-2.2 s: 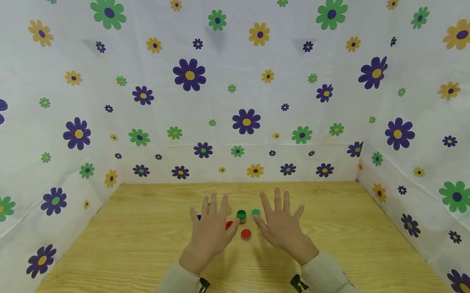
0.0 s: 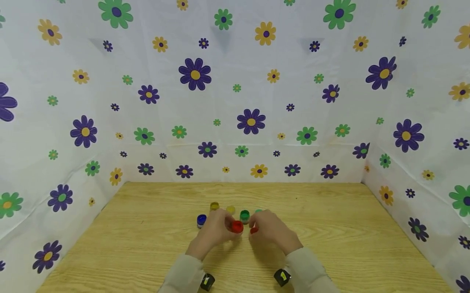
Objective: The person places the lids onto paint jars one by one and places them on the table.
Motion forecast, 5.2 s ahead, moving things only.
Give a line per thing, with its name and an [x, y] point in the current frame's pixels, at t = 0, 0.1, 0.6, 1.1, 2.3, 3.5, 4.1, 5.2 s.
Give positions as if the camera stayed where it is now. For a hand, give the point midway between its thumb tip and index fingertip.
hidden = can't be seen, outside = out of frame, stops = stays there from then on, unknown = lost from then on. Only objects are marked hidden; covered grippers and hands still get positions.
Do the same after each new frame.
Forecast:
red jar lid: [253, 230] [255, 229] [259, 221] [256, 221] [254, 220] [249, 226] stops

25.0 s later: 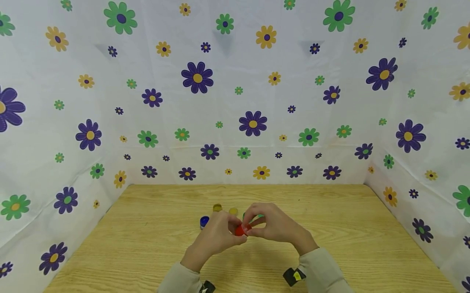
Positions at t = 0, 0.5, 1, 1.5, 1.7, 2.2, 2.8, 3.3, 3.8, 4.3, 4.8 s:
small red paint jar: [239, 230] [240, 231] [241, 231] [239, 230] [237, 233] [235, 245] [231, 248] stops
red jar lid: [246, 229] [246, 230] [246, 229] [244, 227] [243, 231] [237, 243] [231, 244] stops
left hand: [239, 230] [240, 231] [241, 230] [237, 227] [235, 230] [230, 241] [224, 244] [226, 245] [209, 220] [197, 218] [203, 221]
right hand: [237, 225] [238, 225] [237, 225] [242, 217] [242, 217] [243, 217] [244, 217] [244, 217] [244, 217] [240, 219] [233, 223]

